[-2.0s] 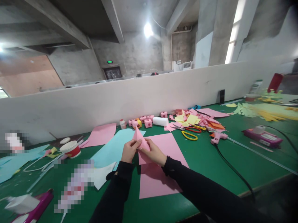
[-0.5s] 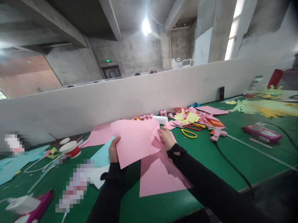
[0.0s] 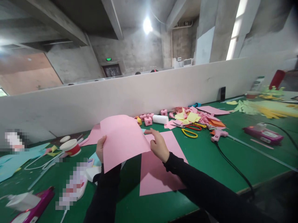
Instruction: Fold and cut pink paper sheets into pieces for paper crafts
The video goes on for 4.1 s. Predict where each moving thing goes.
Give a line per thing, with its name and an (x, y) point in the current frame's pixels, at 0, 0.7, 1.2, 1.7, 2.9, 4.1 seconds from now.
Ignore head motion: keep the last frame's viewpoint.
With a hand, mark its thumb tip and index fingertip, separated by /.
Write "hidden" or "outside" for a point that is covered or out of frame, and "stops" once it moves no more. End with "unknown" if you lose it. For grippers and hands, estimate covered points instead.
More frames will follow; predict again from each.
pink paper sheet with crease: (124, 141) (136, 139) (146, 131) (146, 138) (148, 141) (148, 142)
left hand: (107, 135)/(107, 137) (124, 134)/(124, 135) (146, 142)/(140, 131) (144, 142)/(146, 143) (144, 143)/(143, 146) (145, 143)/(145, 143)
right hand: (151, 142)/(145, 134) (144, 136)/(146, 130) (154, 134)/(149, 132) (149, 143)/(145, 144) (152, 139)/(152, 140) (152, 141)/(151, 142)

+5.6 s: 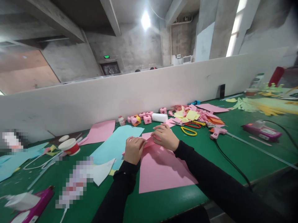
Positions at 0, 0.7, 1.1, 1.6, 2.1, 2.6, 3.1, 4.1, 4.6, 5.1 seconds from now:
pink paper sheet with crease: (149, 142) (151, 141) (149, 143) (152, 137) (156, 127) (148, 139) (153, 136) (151, 137) (156, 123) (148, 123)
left hand: (145, 141)/(146, 143) (145, 140)/(145, 143) (146, 142)/(147, 144) (143, 140)/(143, 141) (139, 137)/(138, 138) (143, 140)/(144, 141) (144, 141)/(145, 143) (142, 139)/(143, 142) (141, 139)/(141, 143) (143, 135)/(144, 137)
right hand: (153, 137)/(152, 137) (162, 127)/(161, 126) (150, 140)/(151, 140) (160, 126)/(160, 128) (169, 118)/(168, 119) (153, 135)/(153, 136) (160, 127)/(159, 128) (158, 129)/(158, 130) (167, 119)/(165, 119) (164, 119)/(162, 120)

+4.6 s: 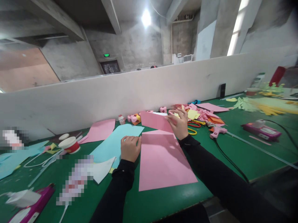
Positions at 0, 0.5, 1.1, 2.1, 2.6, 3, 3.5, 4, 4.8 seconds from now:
pink paper sheet with crease: (156, 121) (148, 121) (147, 137) (147, 142) (148, 146) (151, 146) (155, 144) (158, 145) (155, 140)
left hand: (140, 138)/(141, 142) (143, 134)/(144, 136) (140, 133)/(138, 140) (143, 135)/(146, 137) (142, 135)/(143, 141) (144, 135)/(142, 142) (147, 140)/(141, 137) (140, 137)/(132, 133) (141, 132)/(150, 133)
right hand: (167, 118)/(165, 118) (164, 118)/(162, 118) (154, 131)/(153, 130) (149, 135)/(146, 140) (151, 131)/(142, 140) (156, 126)/(151, 133) (161, 121)/(159, 129) (163, 132)/(162, 129) (158, 129)/(160, 129)

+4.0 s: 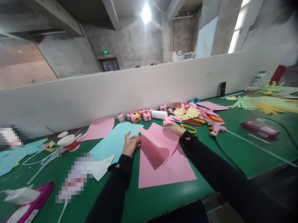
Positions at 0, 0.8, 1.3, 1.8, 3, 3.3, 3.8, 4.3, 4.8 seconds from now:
pink paper sheet with crease: (157, 143) (154, 138) (153, 145) (157, 141) (149, 154) stops
left hand: (140, 135)/(132, 131) (140, 130)/(149, 131) (118, 126)/(123, 124) (154, 147)/(153, 137) (151, 148)/(146, 140) (147, 145)/(146, 139) (144, 143)/(143, 136) stops

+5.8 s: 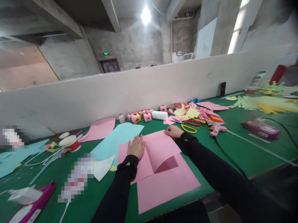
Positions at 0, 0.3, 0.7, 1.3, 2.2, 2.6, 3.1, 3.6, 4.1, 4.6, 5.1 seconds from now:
pink paper sheet with crease: (150, 154) (150, 154) (150, 153) (150, 149) (152, 148) (151, 149) (151, 149) (152, 149) (152, 149) (149, 145) (149, 143)

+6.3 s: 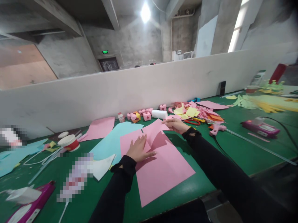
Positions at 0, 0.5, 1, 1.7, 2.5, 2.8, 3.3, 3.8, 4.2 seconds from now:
pink paper sheet with crease: (148, 138) (147, 128) (149, 139) (154, 154) stops
left hand: (153, 150)/(146, 135) (131, 135)/(130, 134) (120, 126)/(114, 122) (143, 143)/(143, 137) (145, 143)/(145, 137) stops
right hand: (164, 125)/(162, 123) (165, 119)/(168, 120) (164, 118)/(165, 119) (163, 131)/(168, 132) (166, 129)/(169, 133) stops

